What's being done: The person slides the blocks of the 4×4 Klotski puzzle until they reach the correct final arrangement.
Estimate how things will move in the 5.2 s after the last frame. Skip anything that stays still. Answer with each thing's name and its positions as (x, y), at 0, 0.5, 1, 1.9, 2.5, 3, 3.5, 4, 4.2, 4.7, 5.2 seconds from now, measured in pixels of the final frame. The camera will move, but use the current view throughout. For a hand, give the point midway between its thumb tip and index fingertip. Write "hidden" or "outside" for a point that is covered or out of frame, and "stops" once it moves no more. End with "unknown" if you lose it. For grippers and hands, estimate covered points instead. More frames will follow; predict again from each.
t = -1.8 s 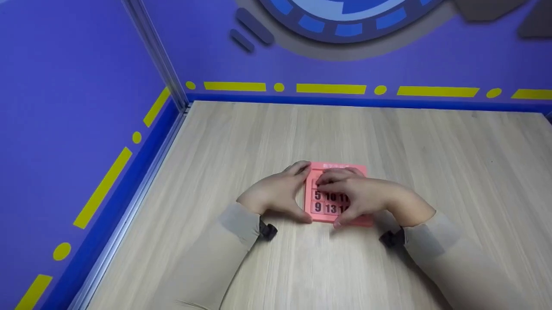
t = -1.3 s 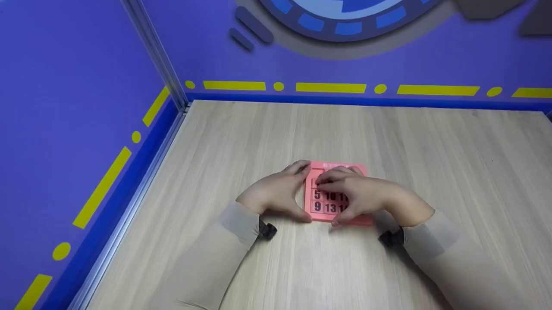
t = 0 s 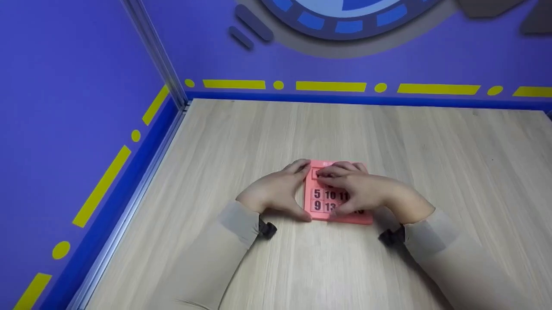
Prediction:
pink tile number 5: (317, 194) (317, 194) (317, 194) (317, 187) (318, 183) stops
right hand: (325, 199) (327, 199) (328, 212) (328, 210) (328, 206) (328, 208) (329, 224) (329, 225) (329, 222) (330, 228) (330, 230)

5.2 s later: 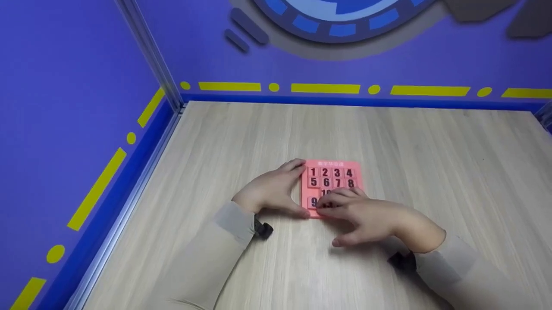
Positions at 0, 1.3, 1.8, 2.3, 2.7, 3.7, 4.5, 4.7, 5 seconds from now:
pink tile number 13: hidden (326, 205) (326, 205) (325, 206) (320, 205) (314, 205) stops
pink tile number 14: (340, 207) (340, 207) (340, 207) (340, 207) (340, 207) (339, 206) (329, 206) stops
right hand: (326, 230) (340, 225) (337, 228) (338, 227) (334, 227) (350, 225) (341, 228) stops

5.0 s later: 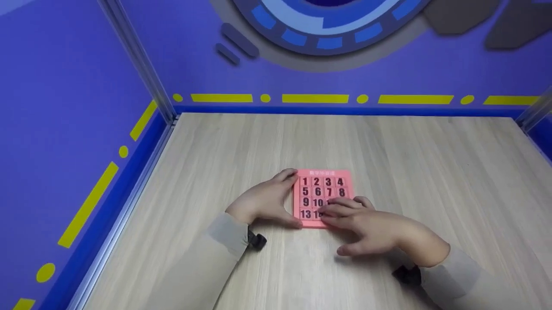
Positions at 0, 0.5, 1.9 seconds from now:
right hand: (330, 236) (351, 226) (351, 241)

